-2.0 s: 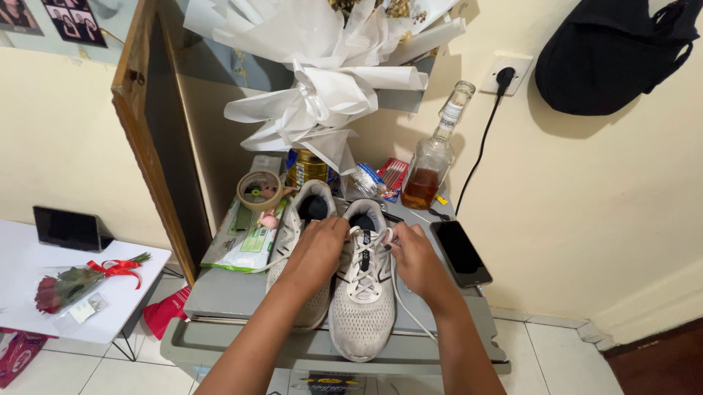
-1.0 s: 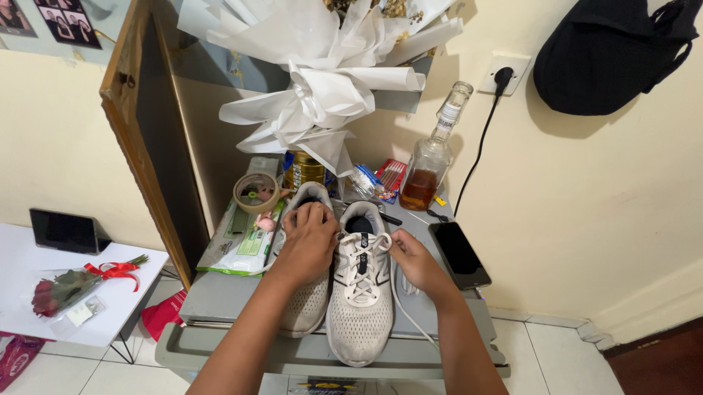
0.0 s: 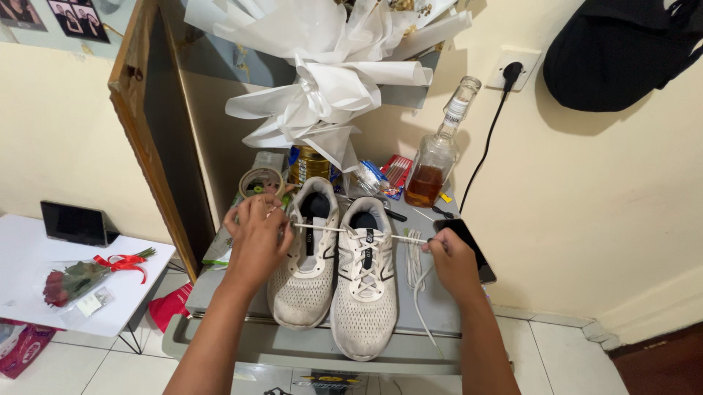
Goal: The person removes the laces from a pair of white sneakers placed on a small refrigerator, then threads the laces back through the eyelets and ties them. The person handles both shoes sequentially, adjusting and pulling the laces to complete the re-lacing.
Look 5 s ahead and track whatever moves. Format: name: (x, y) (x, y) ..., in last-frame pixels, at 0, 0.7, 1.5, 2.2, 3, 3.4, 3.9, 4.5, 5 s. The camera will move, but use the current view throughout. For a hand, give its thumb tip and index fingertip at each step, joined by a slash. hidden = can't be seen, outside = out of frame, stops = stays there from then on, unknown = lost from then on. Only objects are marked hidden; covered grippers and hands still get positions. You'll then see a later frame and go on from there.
white shoelace: (366, 250) (368, 265) (374, 298) (375, 307) (377, 310) (384, 296) (389, 266) (408, 252) (419, 214)
left hand: (290, 230)/(284, 226) (338, 276)/(332, 274) (367, 356)/(365, 352) (373, 371)/(375, 356) (368, 333)/(379, 311) (372, 331)/(383, 311) (389, 299)/(395, 285) (403, 274)/(408, 247) (412, 234)/(406, 212)
right hand: (435, 242)/(433, 249) (413, 269)/(415, 277) (385, 342)/(379, 342) (404, 340)/(395, 347) (393, 333)/(389, 299) (405, 320)/(418, 289) (396, 305)/(411, 290) (401, 287)/(412, 265) (405, 243)/(402, 236)

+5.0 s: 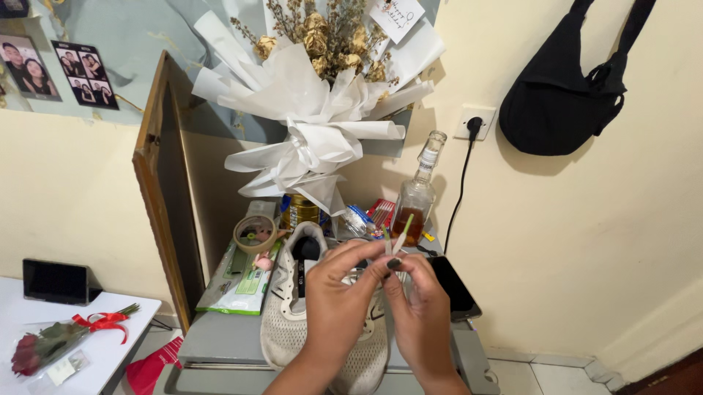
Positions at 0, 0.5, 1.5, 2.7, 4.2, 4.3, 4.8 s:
white shoelace: (395, 246) (377, 259) (372, 248) (359, 278) (361, 271) (362, 270) (364, 257)
left hand: (389, 262)/(384, 244) (373, 257)/(380, 252) (354, 262)/(362, 254) (260, 272)/(253, 268) (353, 257)/(354, 266) (351, 255)/(358, 260) (355, 255)/(361, 248)
right hand: (386, 271)/(384, 266) (382, 271)/(380, 264) (416, 240)/(415, 227) (477, 296)/(485, 282) (382, 263)/(372, 265) (382, 263)/(373, 263) (379, 254)/(373, 252)

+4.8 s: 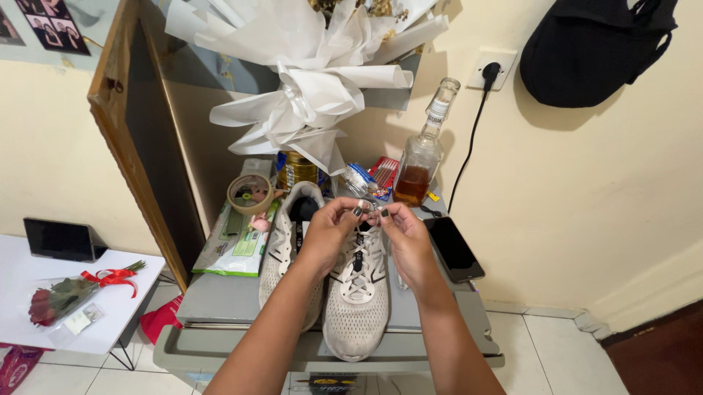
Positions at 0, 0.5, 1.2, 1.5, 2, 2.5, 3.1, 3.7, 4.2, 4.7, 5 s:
white shoelace: (367, 219) (368, 217) (362, 222) (363, 223) (365, 224) (367, 225) (364, 236) stops
left hand: (357, 216)/(364, 209) (359, 216)/(363, 206) (355, 213)/(360, 203) (353, 218)/(360, 211) (357, 229)/(358, 225) (358, 231)/(358, 227) (347, 270)/(349, 267) (346, 283)/(348, 278) (360, 281)/(352, 271) (377, 279)/(368, 272) (357, 281)/(346, 271)
right hand: (383, 216)/(377, 214) (380, 215)/(375, 210) (369, 228)/(381, 214) (371, 227)/(381, 212) (377, 223)/(376, 212) (379, 222)/(378, 221) (385, 207)/(388, 204) (388, 201)/(389, 197) (385, 240)/(387, 233) (384, 240)/(384, 234) (392, 248)/(392, 240)

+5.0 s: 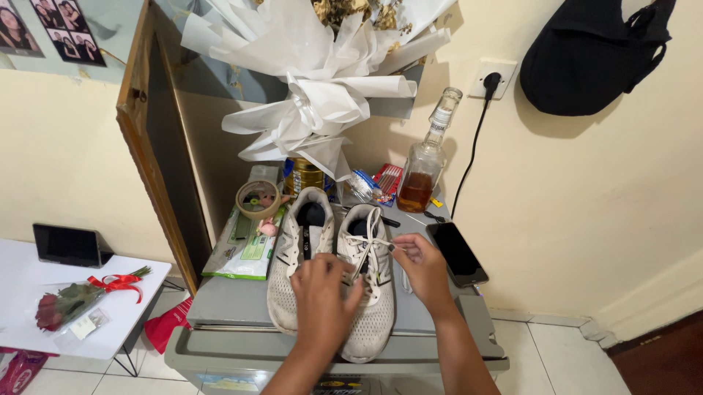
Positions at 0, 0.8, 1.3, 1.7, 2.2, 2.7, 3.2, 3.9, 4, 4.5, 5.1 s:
white sneaker: (370, 287) (373, 273) (383, 258) (401, 250) (392, 256) stops
white sneaker: (299, 255) (299, 255) (299, 255) (299, 255) (304, 252) (308, 259) (330, 263) stops
white shoelace: (369, 242) (399, 229) stops
white shoelace: (406, 282) (406, 282) (406, 282) (406, 282) (406, 282) (406, 282) (406, 282) (425, 245) (425, 247) (426, 248) (445, 240)
left hand: (361, 281)/(350, 271) (393, 329)/(351, 265) (405, 313)/(365, 254) (422, 308)/(383, 253) (314, 270)/(282, 233) (300, 266)/(284, 242) (319, 271)/(302, 243) (318, 280)/(302, 250) (317, 279)/(302, 250) stops
right hand: (395, 251)/(395, 243) (405, 264)/(410, 255) (408, 262)/(419, 254) (425, 266)/(435, 262) (362, 267)/(367, 254) (327, 271)/(337, 246) (345, 278)/(357, 253) (425, 265)/(440, 262) (424, 266)/(437, 265) (426, 266)/(437, 266) (438, 252)/(446, 252)

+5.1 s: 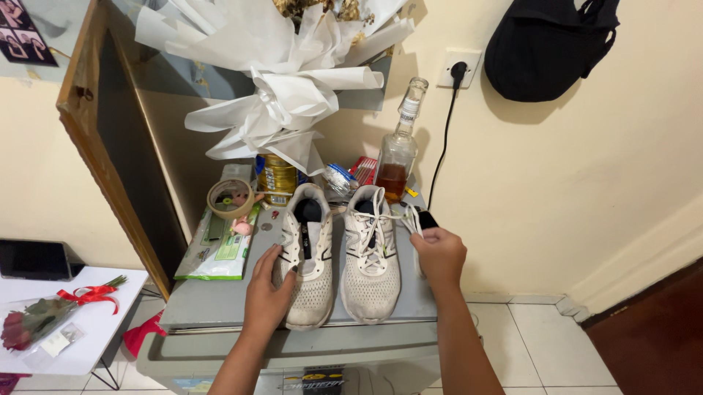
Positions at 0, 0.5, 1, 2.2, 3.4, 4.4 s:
white sneaker: (308, 259) (307, 238) (307, 238) (307, 238) (309, 247) (309, 246)
white shoelace: (414, 225) (342, 262) (352, 263) (410, 267) (374, 272) (375, 266)
left hand: (291, 273)/(280, 246) (328, 267)/(323, 237) (334, 252)/(323, 237) (331, 255)/(331, 248) (329, 285)/(313, 267) (322, 279)/(310, 270)
right hand: (415, 239)/(422, 239) (351, 263)/(345, 260) (349, 269)/(344, 265) (340, 258)/(338, 250) (330, 271)/(332, 266) (330, 273)/(335, 269)

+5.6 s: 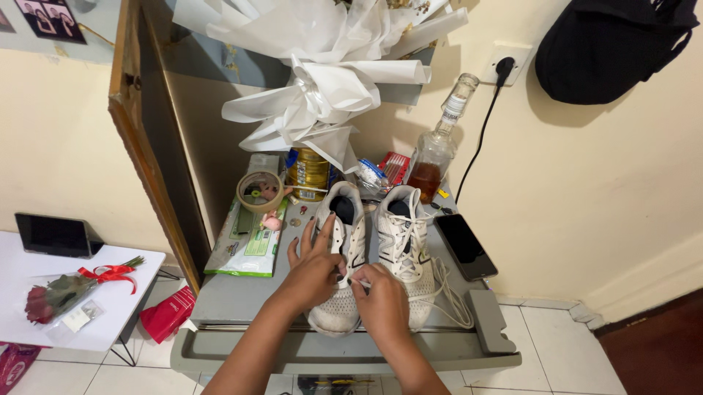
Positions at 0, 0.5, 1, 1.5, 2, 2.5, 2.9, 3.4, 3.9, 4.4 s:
white shoelace: (447, 294) (446, 294) (449, 296) (447, 297) (445, 295) (446, 296) (445, 294) (444, 294) (310, 277) (275, 287)
left hand: (331, 282)/(337, 276) (331, 271)/(331, 263) (316, 273)/(321, 260) (331, 257)/(314, 250) (314, 251)/(311, 248) (313, 252)/(310, 249) (312, 252)/(308, 249) (312, 277)/(311, 270) (291, 284)/(286, 280) (214, 302)/(207, 300)
right hand: (355, 284)/(357, 280) (356, 282)/(343, 264) (338, 274)/(338, 267) (341, 275)/(341, 269) (333, 270)/(327, 266) (328, 271)/(325, 267) (323, 274)/(322, 268) (330, 273)/(328, 266) (340, 274)/(336, 270) (342, 276)/(339, 270)

